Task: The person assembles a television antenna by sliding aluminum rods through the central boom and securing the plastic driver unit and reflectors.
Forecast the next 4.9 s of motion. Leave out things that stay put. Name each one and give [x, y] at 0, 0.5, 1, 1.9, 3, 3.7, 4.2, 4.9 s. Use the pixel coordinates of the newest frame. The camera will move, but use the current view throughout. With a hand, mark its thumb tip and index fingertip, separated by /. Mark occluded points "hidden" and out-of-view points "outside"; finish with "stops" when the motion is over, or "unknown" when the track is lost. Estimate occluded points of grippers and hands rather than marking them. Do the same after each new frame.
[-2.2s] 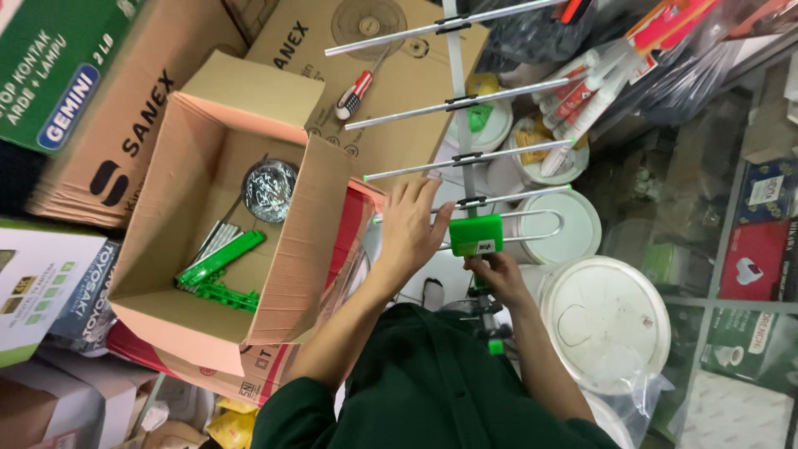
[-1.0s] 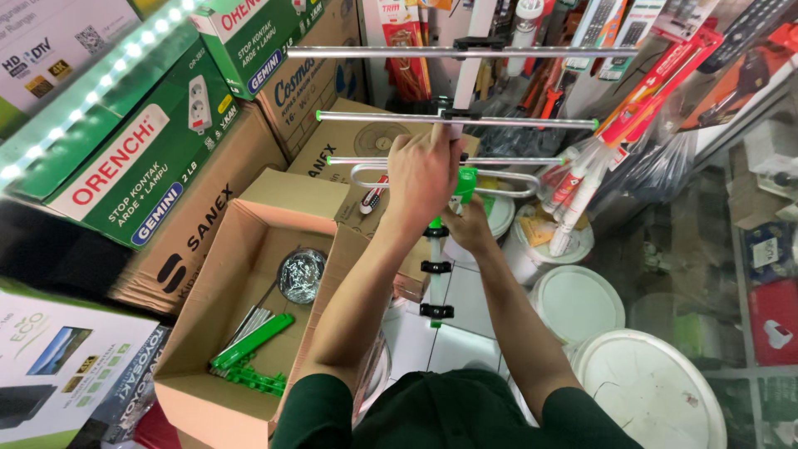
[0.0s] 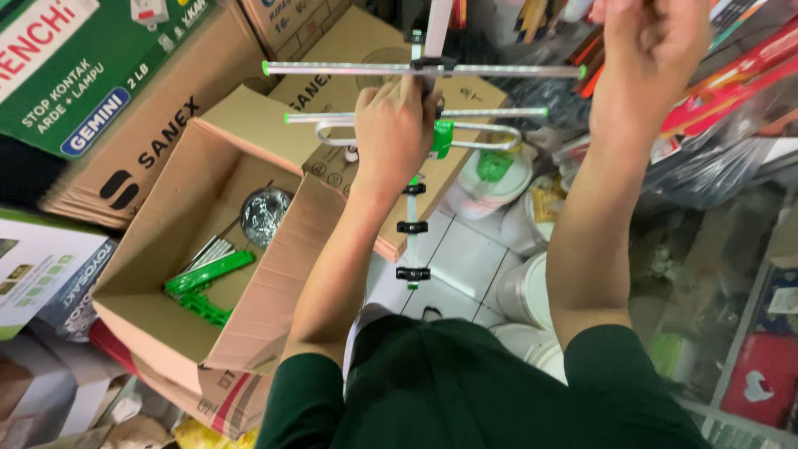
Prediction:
aluminum TV antenna with green driver unit: [426, 77] [446, 47] [448, 25] [432, 22] [439, 51] [458, 58] [467, 76] [437, 69]
left hand: [433, 90]/[419, 90] [460, 81]/[442, 48] [463, 4]/outside outside outside/[437, 1] [476, 15]/[452, 19] [469, 63]/[451, 17] [305, 97]/[225, 68]
right hand: outside outside outside [612, 21]/[590, 3] [558, 90]/[567, 63] [472, 141]/[474, 121] [438, 146]/[438, 119] [409, 131]/[419, 97]

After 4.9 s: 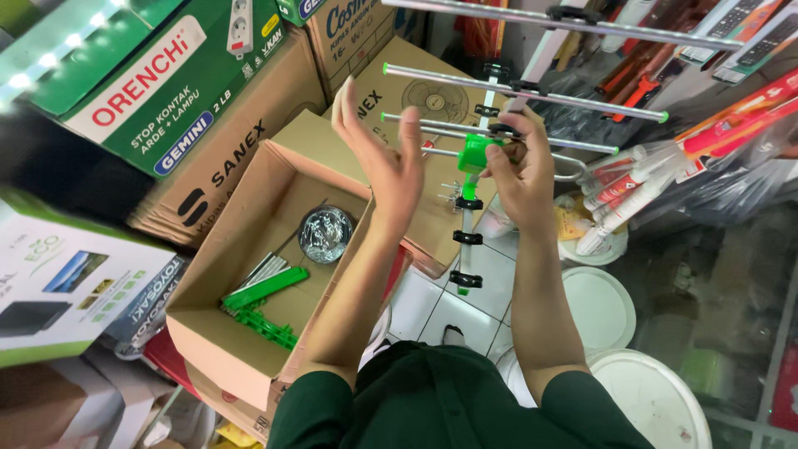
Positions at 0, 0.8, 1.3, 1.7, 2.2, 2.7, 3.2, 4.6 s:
aluminum TV antenna with green driver unit: [524, 94] [529, 94] [527, 92] [528, 94] [533, 94] [542, 92] [528, 89] [521, 93]
left hand: [410, 111]/[348, 82] [398, 16]/outside outside outside outside outside outside [420, 79]/[414, 86]
right hand: [490, 147]/[502, 118] [488, 152]/[498, 123] [486, 154]/[493, 125] [480, 155]/[492, 126] [497, 137]/[510, 101] [504, 120]/[507, 111] [496, 118]/[506, 109] [499, 123]/[509, 115]

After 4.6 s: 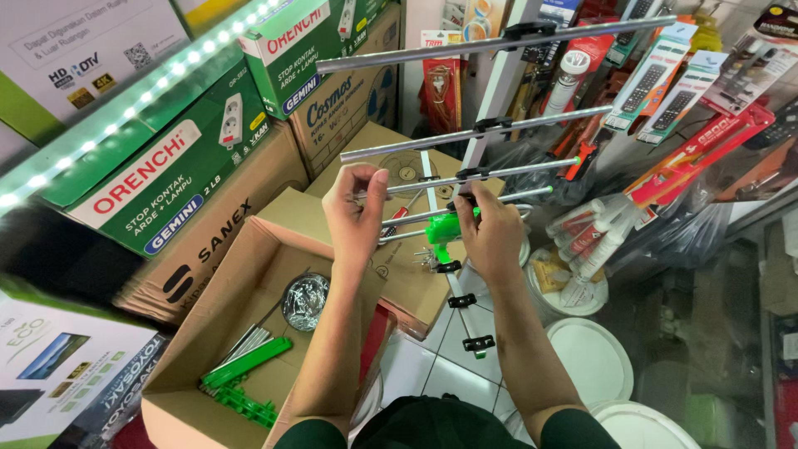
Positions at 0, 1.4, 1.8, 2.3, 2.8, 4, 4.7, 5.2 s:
aluminum TV antenna with green driver unit: [471, 175] [485, 241] [470, 255] [479, 274] [478, 279] [466, 279] [463, 274] [467, 267]
left hand: [383, 172]/[379, 177] [475, 265]/[489, 242] [476, 276]/[485, 266] [482, 294]/[481, 295] [486, 297]/[485, 297] [473, 294]/[480, 294] [474, 286]/[480, 281] [476, 280]/[484, 277]
right hand: [457, 199]/[465, 193] [479, 270]/[485, 254] [481, 306]/[480, 276] [602, 154]/[563, 169] [589, 159]/[575, 175] [557, 205]/[538, 203] [538, 207]/[531, 206] [550, 202]/[543, 205]

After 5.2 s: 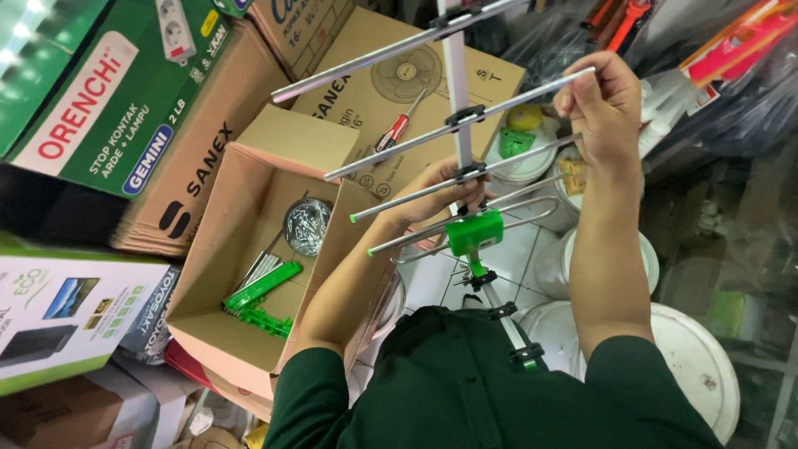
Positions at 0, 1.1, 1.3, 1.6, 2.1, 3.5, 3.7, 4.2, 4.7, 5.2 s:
aluminum TV antenna with green driver unit: [468, 170] [475, 173] [475, 172] [479, 186] [489, 169] [571, 183] [592, 207] [558, 199] [535, 200] [537, 201]
left hand: [478, 186]/[489, 181] [484, 191]/[497, 183] [483, 192]/[497, 184] [479, 210]/[499, 192] [489, 193]/[500, 191] [533, 220]/[551, 219] [546, 246]/[559, 244] [530, 252]/[557, 217] [522, 256]/[542, 223] [528, 260]/[547, 232]
right hand: [585, 74]/[574, 78] [595, 90]/[586, 97] [595, 92]/[587, 105] [663, 70]/[640, 16] outside outside outside outside/[796, 37] [735, 26]/[705, 47] [722, 23]/[687, 35]

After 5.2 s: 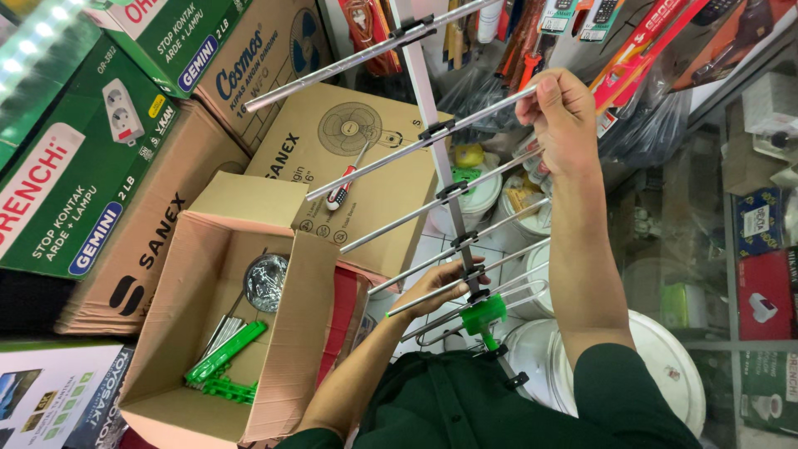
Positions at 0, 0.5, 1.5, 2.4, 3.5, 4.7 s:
aluminum TV antenna with green driver unit: [461, 234] [458, 233] [442, 245] [429, 248] [403, 263] [394, 257]
left hand: [468, 289]/[482, 261] [464, 283]/[477, 255] [435, 256]/[451, 234] [419, 253]/[437, 245] [385, 338]/[407, 327] [413, 378]/[405, 355]
right hand: [550, 81]/[532, 91] [543, 80]/[521, 70] [504, 318]/[488, 320] [492, 328]/[472, 318] [445, 314]/[426, 324] [469, 343]/[467, 330]

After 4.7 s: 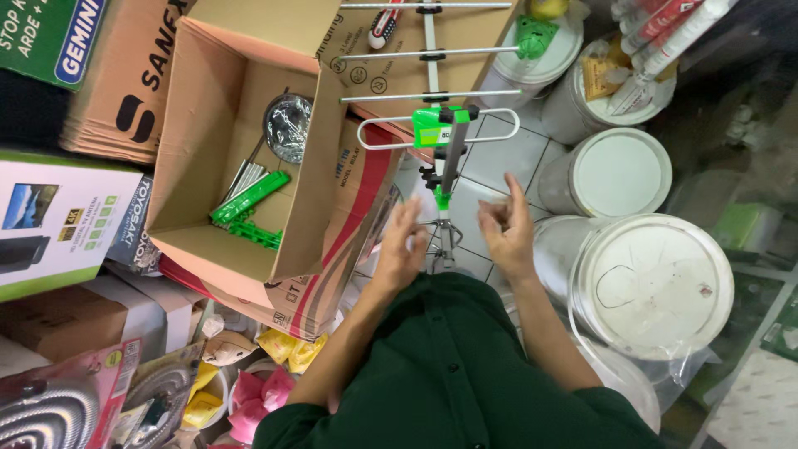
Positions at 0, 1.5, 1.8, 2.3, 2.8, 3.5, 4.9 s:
left hand: [420, 233]/[417, 207] [143, 260]/[129, 248] [116, 229]/[104, 219] [121, 226]/[110, 215] [118, 226]/[109, 215] [122, 226]/[110, 214] [97, 238]/[79, 218]
right hand: [491, 210]/[492, 196] [187, 269]/[156, 258] [208, 226]/[191, 222] [210, 210]/[220, 205] [216, 207]/[227, 202] [226, 211]/[231, 202] [134, 229]/[125, 218]

